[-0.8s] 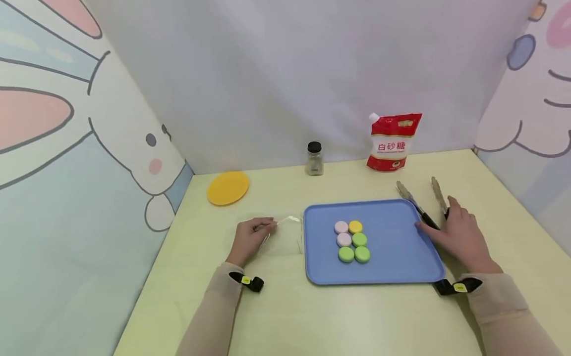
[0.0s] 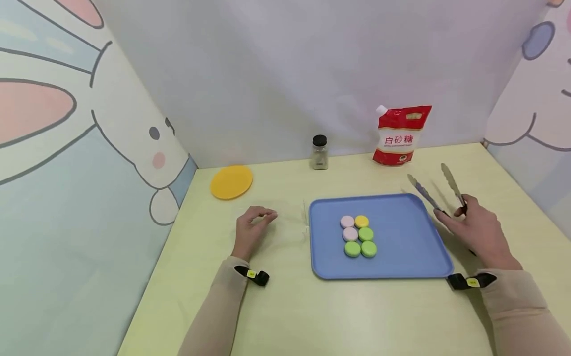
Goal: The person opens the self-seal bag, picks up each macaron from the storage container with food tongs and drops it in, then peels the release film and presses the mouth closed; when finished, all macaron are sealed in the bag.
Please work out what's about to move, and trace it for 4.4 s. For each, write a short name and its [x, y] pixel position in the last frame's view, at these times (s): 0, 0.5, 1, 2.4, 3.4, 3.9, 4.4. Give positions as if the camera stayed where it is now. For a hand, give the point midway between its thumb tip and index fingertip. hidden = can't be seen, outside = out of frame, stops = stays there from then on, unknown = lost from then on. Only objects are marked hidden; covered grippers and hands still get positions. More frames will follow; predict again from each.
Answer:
metal tongs with black handles: [447, 200] [375, 212] [376, 217] [303, 215] [294, 216] [304, 212] [342, 201]
pink macaron: [347, 222] [347, 222] [348, 220] [280, 222] hidden hidden hidden
right hand: [455, 209] [382, 221] [382, 225] [307, 221] [295, 221] [308, 216] [342, 206]

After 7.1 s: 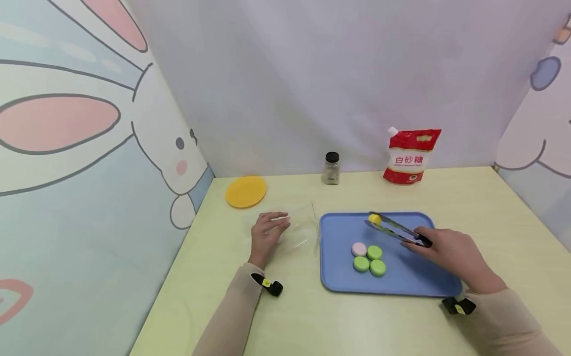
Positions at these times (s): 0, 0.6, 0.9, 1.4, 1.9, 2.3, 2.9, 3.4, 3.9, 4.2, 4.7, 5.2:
metal tongs with black handles: [403, 232] [333, 226] [319, 229] [317, 230] [369, 224] [401, 240] [405, 228] [395, 236] [395, 240] stops
yellow macaron: [375, 220] [306, 224] [293, 229] [289, 238] stops
pink macaron: [359, 249] [359, 249] [359, 249] [359, 249] [359, 249] [359, 249] [363, 220] stops
right hand: [416, 250] [344, 238] [326, 237] [324, 238] [373, 232] [403, 247] [412, 236] [404, 250] [404, 247] [402, 248] [405, 254] [407, 259]

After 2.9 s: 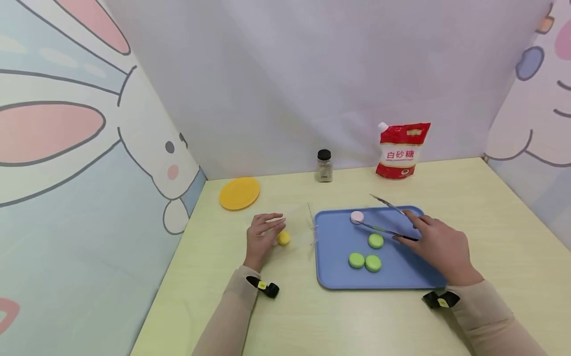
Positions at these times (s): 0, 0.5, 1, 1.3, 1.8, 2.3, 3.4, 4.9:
metal tongs with black handles: [398, 222] [389, 231] [389, 235] [389, 236] [388, 237] [390, 237] [330, 235] [378, 227]
pink macaron: [357, 217] [357, 217] [357, 217] [357, 217] [357, 217] [357, 218] [295, 230] [293, 236]
right hand: [406, 231] [398, 244] [398, 242] [396, 243] [399, 248] [401, 253] [342, 247] [388, 242]

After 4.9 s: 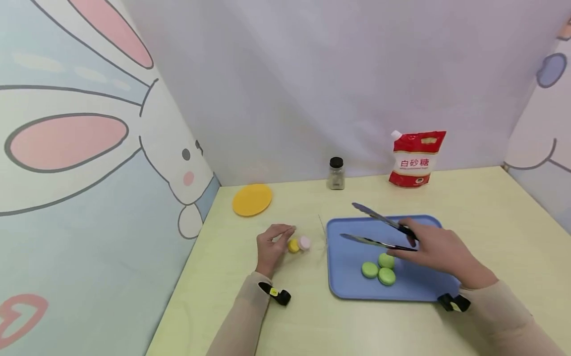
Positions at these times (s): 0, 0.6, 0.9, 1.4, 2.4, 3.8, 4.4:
metal tongs with black handles: [391, 235] [426, 261] [425, 252] [426, 252] [427, 257] [340, 232] [325, 230]
green macaron: [386, 260] [386, 260] [388, 245] [388, 246] [388, 246] [310, 230] [297, 228]
right hand: [401, 251] [438, 268] [438, 261] [438, 264] [443, 273] [353, 242] [334, 239]

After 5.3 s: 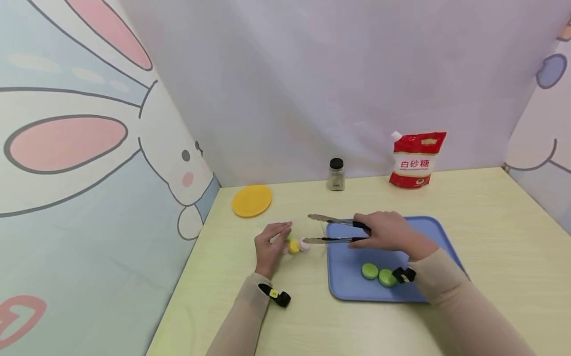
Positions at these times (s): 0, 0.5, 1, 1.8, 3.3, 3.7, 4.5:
metal tongs with black handles: [348, 231] [420, 263] [437, 276] [430, 259] [429, 258] [421, 253] [359, 236]
green macaron: [387, 278] [387, 278] [387, 278] [387, 278] [393, 237] [384, 233] [325, 228]
right hand: [359, 243] [432, 278] [449, 286] [441, 273] [443, 272] [438, 269] [375, 251]

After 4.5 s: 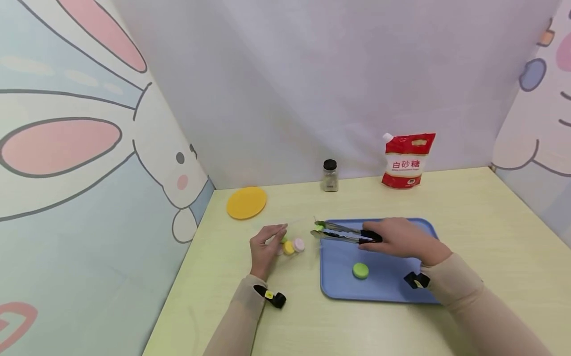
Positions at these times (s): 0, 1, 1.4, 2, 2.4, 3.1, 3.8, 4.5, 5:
metal tongs with black handles: [352, 234] [321, 234] [348, 236] [405, 266] [401, 269] [403, 271] [400, 264] [399, 260] [372, 245]
green macaron: [319, 227] [293, 233] stops
green macaron: [360, 270] [360, 270] [360, 270] [360, 270] [360, 270] [362, 266] [366, 247] [364, 242] [339, 234]
right hand: [368, 249] [329, 243] [357, 244] [414, 275] [411, 276] [412, 281] [415, 280] [413, 275] [389, 260]

